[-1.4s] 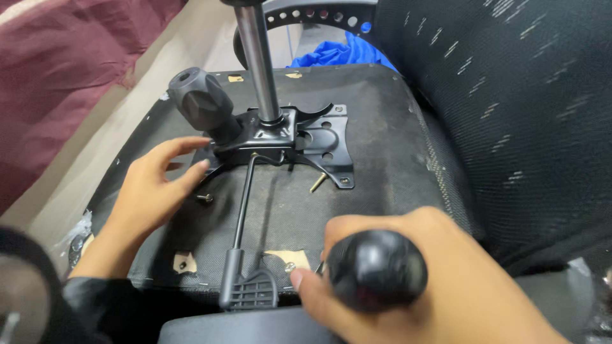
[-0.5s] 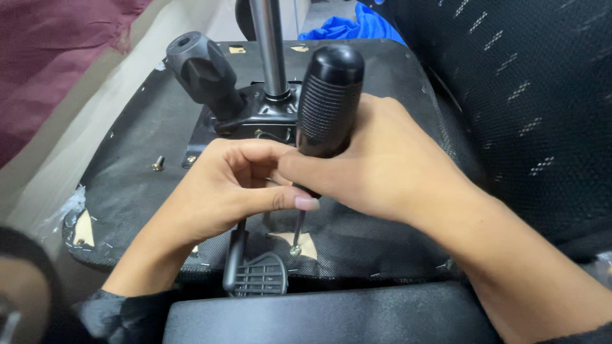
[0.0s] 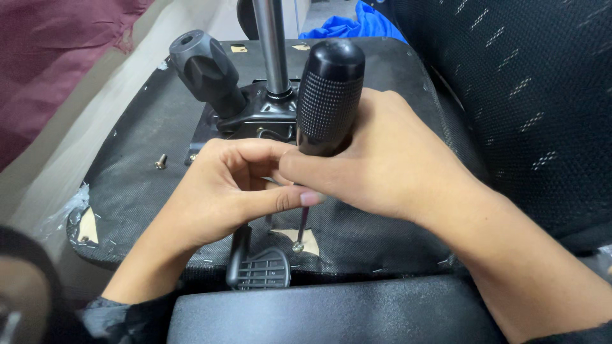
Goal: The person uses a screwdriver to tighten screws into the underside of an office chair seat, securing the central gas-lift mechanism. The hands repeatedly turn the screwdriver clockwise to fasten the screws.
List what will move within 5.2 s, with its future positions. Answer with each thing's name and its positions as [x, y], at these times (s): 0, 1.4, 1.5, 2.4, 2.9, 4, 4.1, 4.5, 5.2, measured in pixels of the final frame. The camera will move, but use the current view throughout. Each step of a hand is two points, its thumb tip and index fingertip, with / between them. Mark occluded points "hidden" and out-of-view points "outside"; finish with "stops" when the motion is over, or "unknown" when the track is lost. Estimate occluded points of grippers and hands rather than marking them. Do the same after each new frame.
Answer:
black-handled screwdriver: [321, 143] [301, 146] [289, 145] [300, 147] [298, 144] [282, 139] [291, 139] [285, 155] [289, 132]
left hand: [305, 196]/[316, 166] [304, 212]/[314, 183] [304, 215]/[315, 188] [304, 208]/[324, 183] [302, 204]/[320, 184] [292, 187]/[310, 172] [297, 190]/[312, 173] [293, 224]/[306, 173] [291, 202]/[297, 178]
right hand: [291, 169]/[316, 158] [242, 102]/[289, 105] [246, 49]/[264, 110] [291, 15]/[276, 95] [290, 16]/[274, 93] [221, 73]/[241, 88] [238, 71]/[248, 89] [235, 104]/[246, 112] [257, 157]/[284, 121]

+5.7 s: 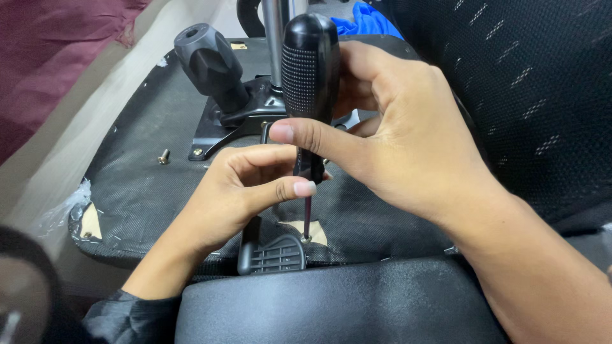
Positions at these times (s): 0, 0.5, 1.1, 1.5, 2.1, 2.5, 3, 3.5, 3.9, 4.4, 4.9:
black-handled screwdriver: [309, 122] [308, 126] [302, 131] [305, 132] [307, 139] [309, 131] [314, 134] [305, 134] [287, 137] [306, 128] [289, 124]
left hand: [306, 189]/[315, 173] [302, 183]/[307, 175] [301, 191]/[315, 166] [304, 188]/[324, 164] [311, 205]/[327, 177] [305, 183]/[317, 170] [304, 190]/[324, 166] [303, 188]/[325, 170] [301, 196]/[320, 180] [313, 197]/[324, 177] [309, 189]/[318, 170]
right hand: [283, 137]/[310, 100] [284, 140]/[304, 107] [285, 164]/[292, 106] [284, 156]/[278, 101] [271, 55]/[273, 102] [260, 40]/[278, 86] [261, 62]/[291, 95] [236, 75]/[277, 106] [219, 96]/[264, 122] outside/[294, 75] [268, 2]/[246, 53]

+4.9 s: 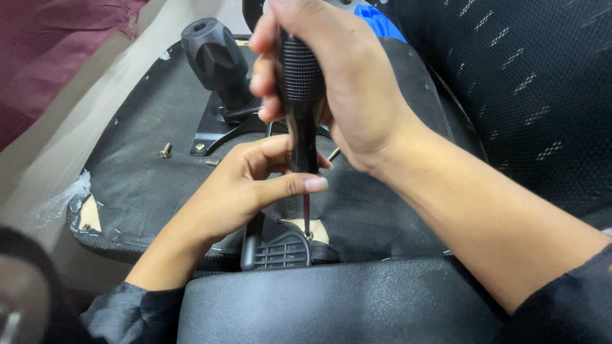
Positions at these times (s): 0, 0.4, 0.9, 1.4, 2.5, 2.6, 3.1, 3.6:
black-handled screwdriver: [302, 119] [301, 131] [302, 123] [297, 125] [284, 130] [295, 127] [291, 132] [300, 133]
small metal screw: [308, 235] [307, 232] [309, 235] [312, 235] [325, 233] stops
left hand: [318, 186]/[326, 167] [315, 211]/[331, 183] [312, 184]/[313, 165] [300, 179]/[322, 149] [307, 197]/[319, 148] [301, 183]/[322, 149] [305, 209]/[315, 159] [305, 202]/[313, 152]
right hand: outside/[264, 47] [279, 9]/[293, 95] [280, 80]/[282, 79] [313, 135]/[294, 83] [288, 136]/[287, 90] [303, 113]/[290, 82] [277, 159]/[293, 101] [278, 152]/[287, 132]

